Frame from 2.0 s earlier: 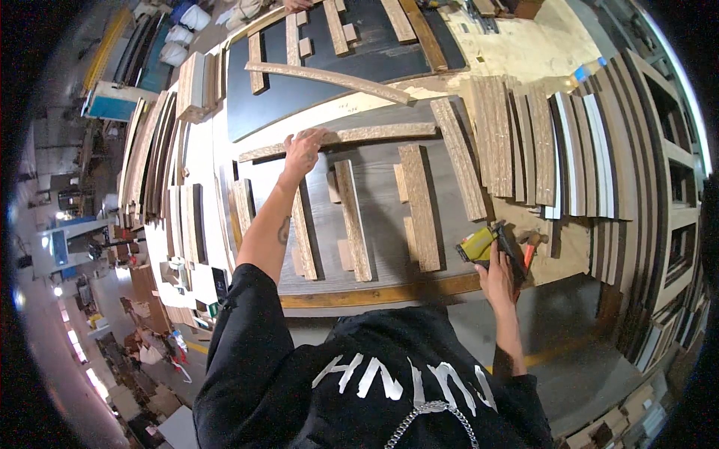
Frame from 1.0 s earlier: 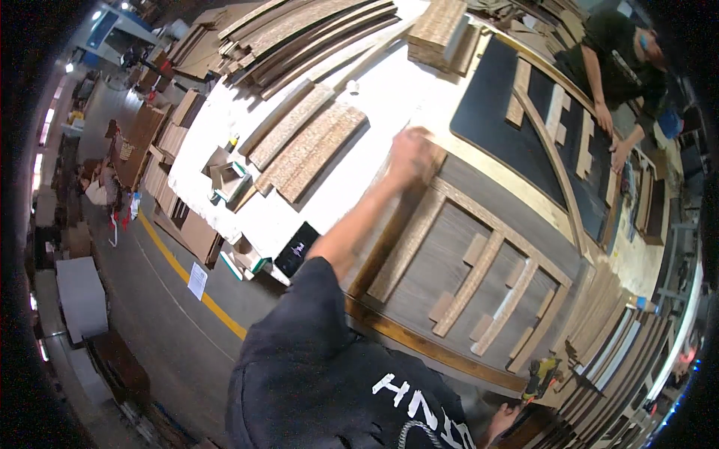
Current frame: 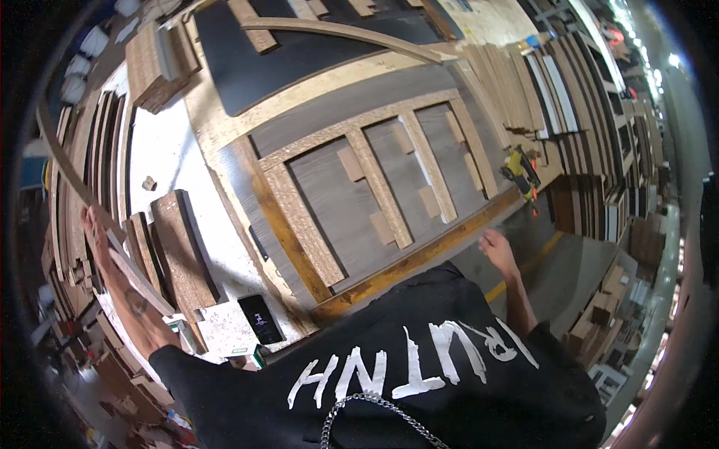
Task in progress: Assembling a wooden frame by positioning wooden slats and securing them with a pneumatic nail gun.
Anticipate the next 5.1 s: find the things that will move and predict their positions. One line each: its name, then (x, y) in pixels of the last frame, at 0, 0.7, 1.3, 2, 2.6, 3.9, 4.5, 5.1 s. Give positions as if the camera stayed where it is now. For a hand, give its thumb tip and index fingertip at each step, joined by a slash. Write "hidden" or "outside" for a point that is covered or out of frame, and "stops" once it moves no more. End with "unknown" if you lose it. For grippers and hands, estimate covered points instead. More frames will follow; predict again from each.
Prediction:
long chipboard slat: (74, 180) (443, 164) (451, 246) (453, 220) (464, 216) (478, 199) (477, 203) (474, 205)
left hand: (93, 215)/(90, 205) (317, 276)/(313, 251) (383, 285)/(383, 267) (376, 263)/(369, 252) (429, 170)/(426, 156) (480, 163)/(476, 146) stops
right hand: (483, 239)/(484, 232) (447, 211)/(471, 177) (472, 211)/(483, 184) (496, 192)/(497, 186) (474, 185)/(480, 177) (492, 207)/(495, 193) stops

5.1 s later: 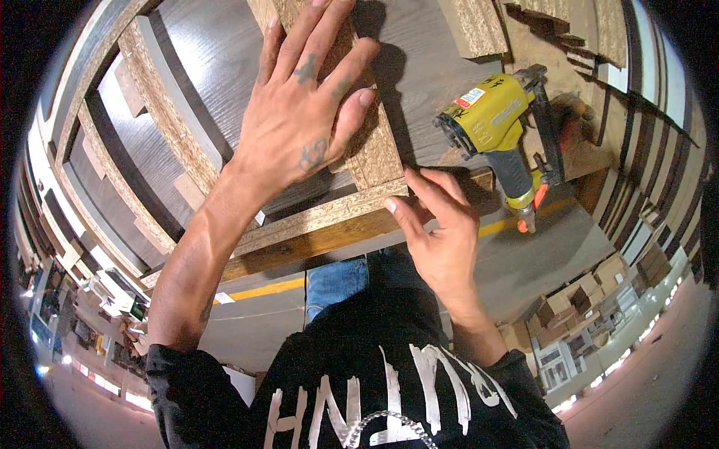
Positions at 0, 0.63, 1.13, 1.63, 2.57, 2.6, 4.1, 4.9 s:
yellow pneumatic nail gun: (503, 120) (501, 126) (520, 141) (482, 248) (461, 237) (462, 239) (432, 253) (518, 51)
long chipboard slat: (281, 230) (224, 258) stops
wide chipboard slat with two blocks: (337, 73) (308, 28) (310, 29) (315, 44) (314, 71) (313, 72) (333, 46) (309, 16)
left hand: (370, 92)/(363, 50) (367, 105)/(370, 61) (371, 101)/(372, 54) (368, 89)/(372, 43) (379, 89)/(372, 39) (379, 90)/(373, 40) (391, 92)/(388, 37) outside
right hand: (392, 203)/(406, 173) (485, 163)/(525, 114) (505, 184)/(540, 132) (496, 240)/(483, 200) (482, 259)/(474, 192) (480, 258)/(472, 192) (451, 279)/(445, 203) (523, 145)/(519, 58)

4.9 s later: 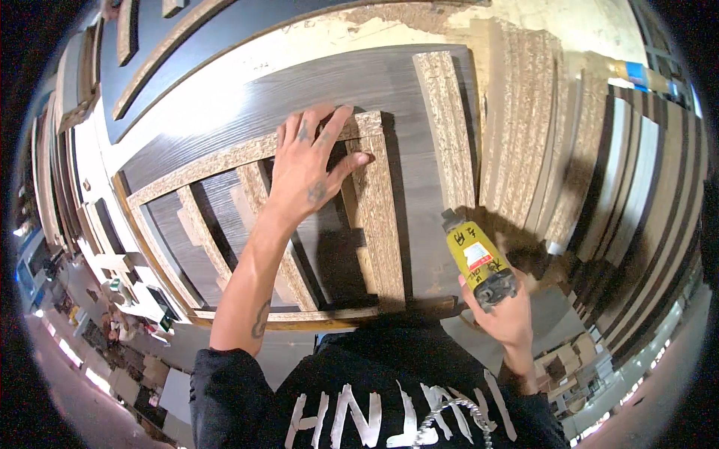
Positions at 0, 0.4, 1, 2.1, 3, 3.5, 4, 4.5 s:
yellow pneumatic nail gun: (477, 256) (495, 240) (480, 229) (419, 183) (417, 180) (415, 186) (464, 201) (270, 245)
long chipboard slat: (222, 161) (235, 163) (238, 162) (239, 165) (241, 169) (243, 170) (232, 154) (232, 154)
left hand: (367, 158)/(348, 109) (367, 169)/(354, 112) (360, 171)/(354, 109) (361, 161)/(342, 124) (351, 159)/(340, 119) (335, 158)/(342, 116) (176, 235)/(167, 225) (160, 217)/(144, 183)
right hand: (464, 301)/(480, 254) (495, 252)/(494, 238) (456, 260)/(473, 215) (404, 198)/(430, 154) (410, 196)/(420, 156) (419, 202)/(416, 160) (450, 232)/(463, 213) (257, 274)/(289, 253)

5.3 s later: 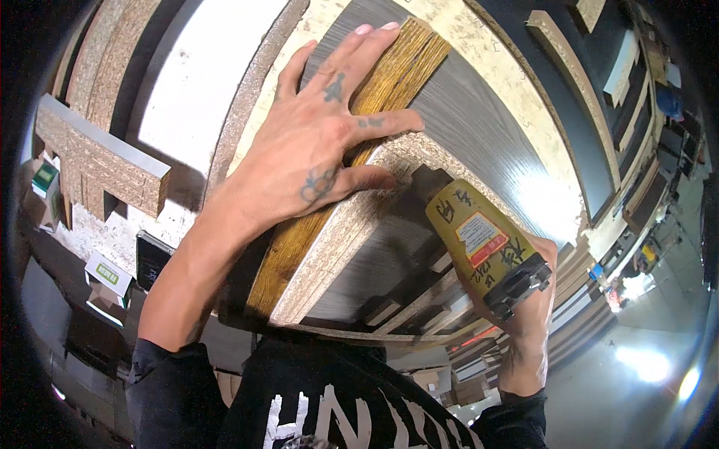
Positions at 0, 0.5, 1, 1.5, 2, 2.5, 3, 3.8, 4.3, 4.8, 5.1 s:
yellow pneumatic nail gun: (481, 241) (475, 230) (460, 202) (458, 264) (371, 350) (366, 354) (326, 363) (320, 356) (472, 355) (523, 287) (525, 294)
chipboard slat with two blocks: (418, 303) (418, 303) (418, 303) (418, 303) (418, 303) (418, 303) (418, 303) (418, 303) (418, 303) (418, 303) (436, 280)
left hand: (384, 175)/(415, 128) (384, 169)/(428, 126) (394, 176)/(422, 114) (305, 291)/(314, 250) (280, 316)/(291, 294) unknown
right hand: (474, 255)/(474, 227) (464, 256)/(470, 224) (454, 256)/(474, 200) (425, 291)/(451, 254) (361, 362)/(365, 347) (357, 368)/(363, 343) (324, 374)/(328, 348) (323, 369)/(322, 344) (456, 358)/(467, 346) (504, 288)/(527, 286) (486, 313)/(508, 306)

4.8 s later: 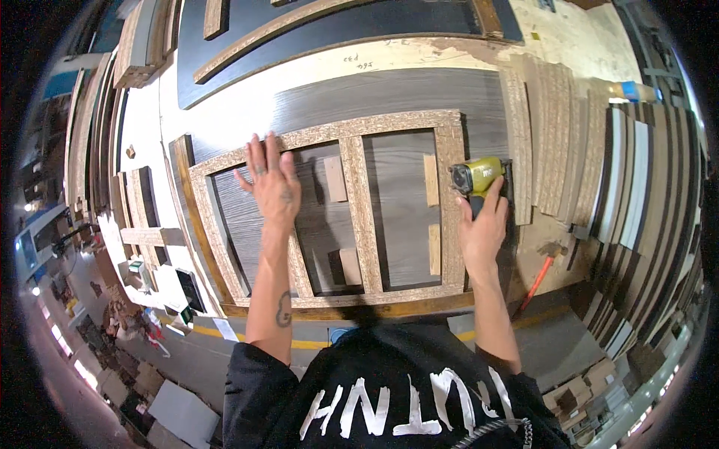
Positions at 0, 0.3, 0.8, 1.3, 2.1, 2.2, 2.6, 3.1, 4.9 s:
yellow pneumatic nail gun: (483, 182) (482, 187) (482, 187) (482, 187) (482, 187) (482, 187) (482, 187) (511, 212) (391, 330)
chipboard slat with two blocks: (289, 236) (285, 229) (291, 228) (285, 219) stops
left hand: (292, 156)/(274, 133) (272, 162)/(266, 142) (282, 159)/(268, 139) (373, 175)/(338, 126) (377, 168)/(339, 119) (378, 167)/(339, 118) (372, 166)/(331, 120) (371, 166)/(329, 118) unknown
right hand: (463, 202)/(500, 179) (444, 245)/(474, 219) (444, 245)/(473, 226) (445, 249)/(473, 227) (387, 291)/(392, 254) (390, 294)/(394, 255) (482, 227)/(503, 207) (500, 238)/(513, 230) (415, 335)/(409, 310)

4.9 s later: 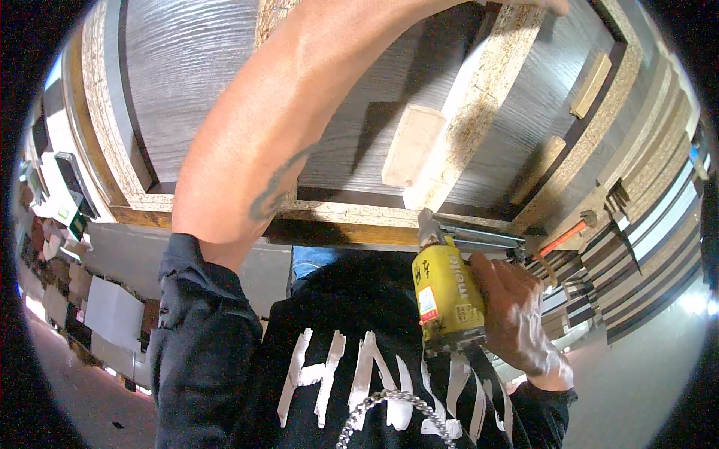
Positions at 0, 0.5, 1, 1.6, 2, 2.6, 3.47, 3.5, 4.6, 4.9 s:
yellow pneumatic nail gun: (449, 290) (442, 285) (652, 87) hidden hidden outside hidden hidden (528, 204) (412, 275)
white-edged chipboard slat with two blocks: hidden hidden (512, 60) (510, 45) (509, 67) (490, 81) stops
chipboard slat with two blocks: (273, 22) (273, 22) (273, 22) (273, 22) (273, 22) (313, 40) (316, 26) (315, 27) (362, 3) (363, 14)
right hand: (468, 294)/(473, 255) (469, 288)/(470, 250) (648, 112)/(639, 79) (639, 74)/(628, 36) (642, 55)/(627, 25) (609, 51)/(600, 8) unknown

